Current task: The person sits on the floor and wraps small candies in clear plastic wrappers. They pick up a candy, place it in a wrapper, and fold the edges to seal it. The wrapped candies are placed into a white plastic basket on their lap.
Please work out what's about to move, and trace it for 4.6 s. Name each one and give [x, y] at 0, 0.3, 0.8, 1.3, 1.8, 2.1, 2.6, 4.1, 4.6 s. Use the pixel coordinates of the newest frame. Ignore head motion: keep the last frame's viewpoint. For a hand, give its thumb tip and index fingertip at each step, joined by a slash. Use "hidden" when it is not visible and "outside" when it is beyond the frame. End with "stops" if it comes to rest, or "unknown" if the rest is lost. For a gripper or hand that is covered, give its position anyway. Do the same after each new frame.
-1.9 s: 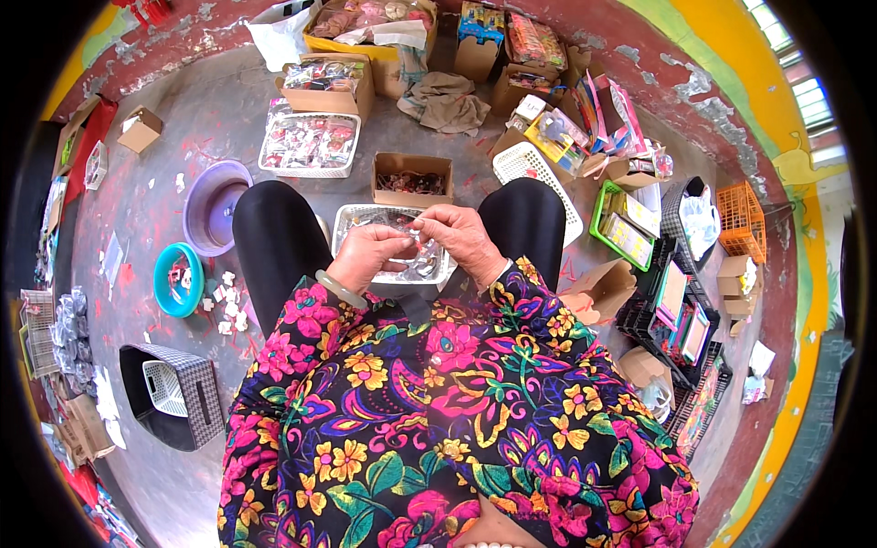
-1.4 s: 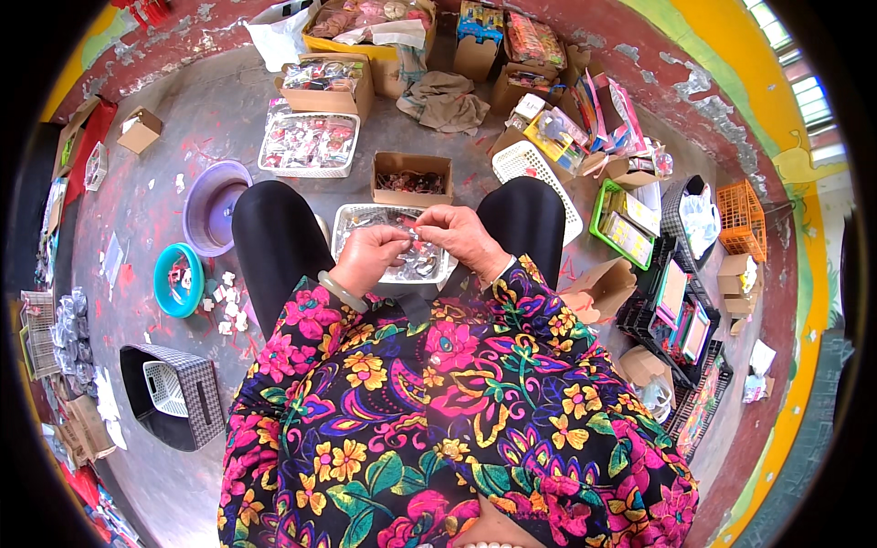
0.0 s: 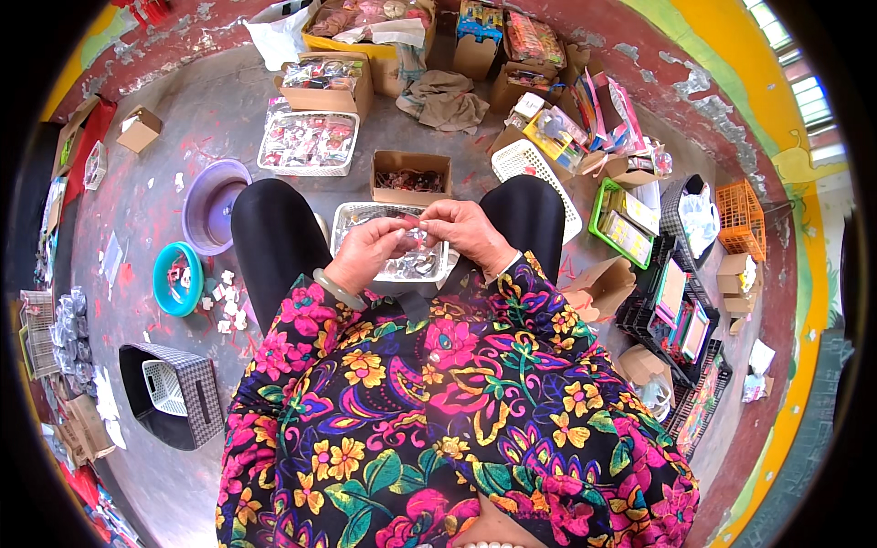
small clear plastic wrapper: [415, 233] [413, 237] [413, 239] [414, 249] [423, 243] [417, 236] [404, 230] [398, 228] [393, 233]
left hand: [402, 233]/[413, 226] [407, 239]/[412, 238] [410, 246]/[413, 242] [413, 254]/[418, 245] [417, 249]/[425, 241] [413, 240]/[422, 235] [395, 239]/[402, 227] [392, 231]/[405, 226] [387, 232]/[401, 230]
right hand: [423, 226]/[421, 226] [421, 228]/[417, 228] [418, 230]/[416, 231] [415, 251]/[414, 241] [412, 256]/[416, 242] [414, 246]/[412, 234] [409, 236]/[405, 226] [405, 247]/[401, 239] [401, 257]/[392, 253]

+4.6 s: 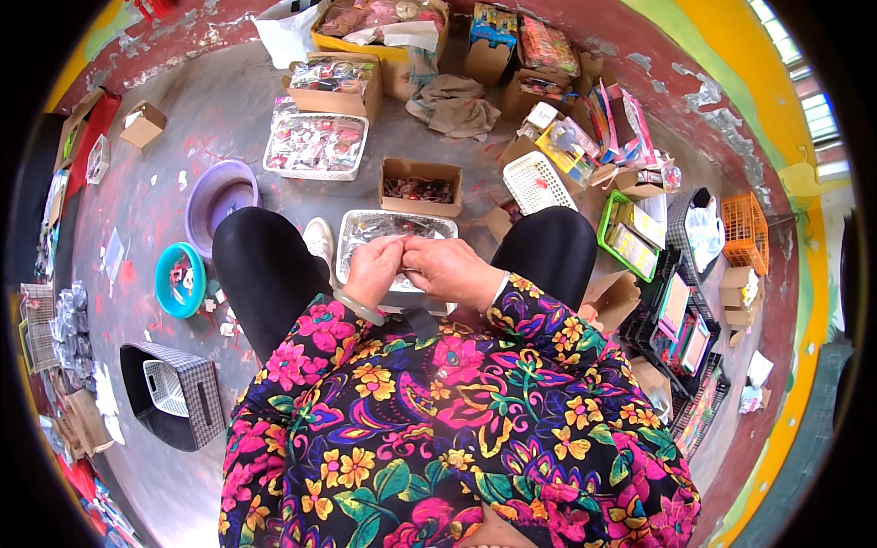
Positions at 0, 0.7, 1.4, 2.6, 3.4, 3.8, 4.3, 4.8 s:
small clear plastic wrapper: [404, 244] [405, 259] [406, 269] [410, 230] [418, 230] [403, 237] [405, 242] [411, 247]
small dark red candy: hidden hidden hidden [425, 212] [419, 216] [419, 214] [405, 236] [412, 239]
left hand: [398, 242]/[411, 240] [405, 261]/[411, 259] [399, 272]/[407, 271] [388, 222]/[411, 220] [396, 227]/[418, 226] [394, 234]/[409, 237] [401, 240]/[412, 239] [419, 256]/[425, 247]
right hand: [412, 270]/[404, 265] [448, 190]/[441, 191] [444, 226]/[444, 221] [445, 204]/[431, 206] [430, 212]/[423, 210] [427, 211]/[422, 210] [415, 241]/[412, 235] [421, 247]/[420, 245]

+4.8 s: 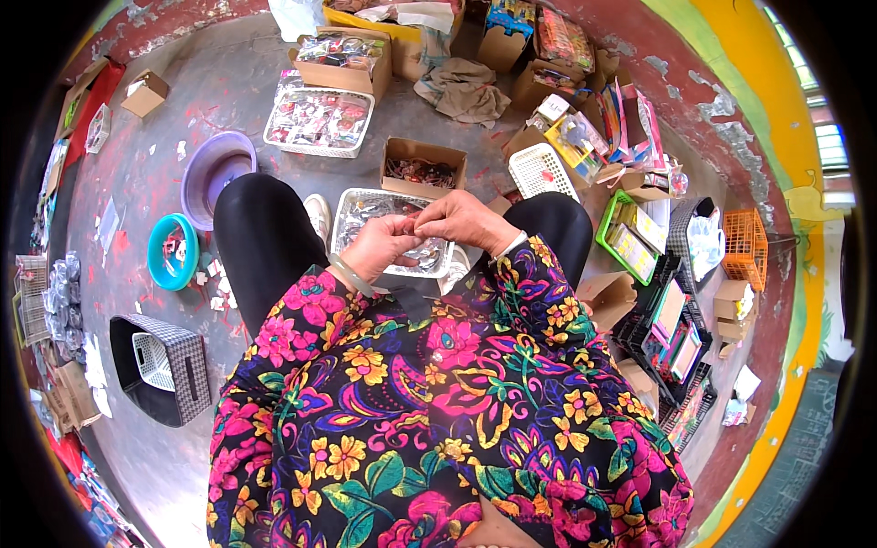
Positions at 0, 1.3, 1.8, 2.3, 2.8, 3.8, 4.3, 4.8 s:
small dark red candy: [414, 221] [411, 225] [412, 216] [413, 210] [410, 208] [411, 216] [400, 206] [404, 208]
left hand: [420, 238]/[427, 230] [408, 219]/[422, 224] [400, 214]/[417, 216] [399, 207]/[418, 203] [399, 208]/[418, 206] [408, 214]/[427, 211] [387, 201]/[409, 194] [391, 201]/[416, 199]
right hand: [423, 229]/[422, 228] [427, 228]/[419, 215] [428, 215]/[423, 202] [433, 212]/[428, 204] [426, 214]/[419, 203] [433, 244]/[426, 225] [432, 221]/[422, 192] [429, 215]/[417, 203]

